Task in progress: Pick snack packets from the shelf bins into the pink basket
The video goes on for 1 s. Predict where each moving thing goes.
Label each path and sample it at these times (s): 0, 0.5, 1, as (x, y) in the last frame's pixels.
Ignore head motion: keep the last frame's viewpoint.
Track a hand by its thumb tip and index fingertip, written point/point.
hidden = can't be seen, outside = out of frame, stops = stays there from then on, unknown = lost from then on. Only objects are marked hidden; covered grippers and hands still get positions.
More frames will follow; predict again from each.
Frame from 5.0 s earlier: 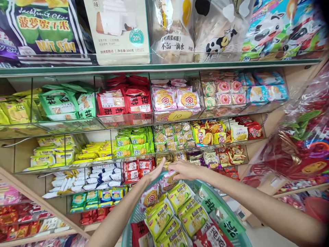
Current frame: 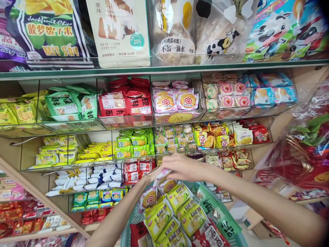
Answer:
pink swirl snack packet: (162, 176) (166, 184) (167, 186)
right hand: (166, 178)/(163, 175) (169, 184)/(165, 181) (169, 184)/(164, 181)

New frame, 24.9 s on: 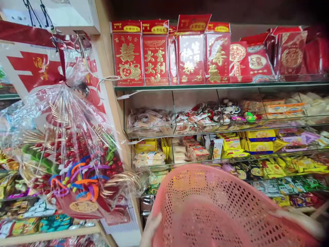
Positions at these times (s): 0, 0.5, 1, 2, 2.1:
pink plastic basket: (221, 213) outside (173, 245) (172, 241) (172, 240)
left hand: (155, 210)/(160, 199) outside/(138, 235) outside/(129, 216) (126, 240)/(131, 209) (125, 239)/(129, 209)

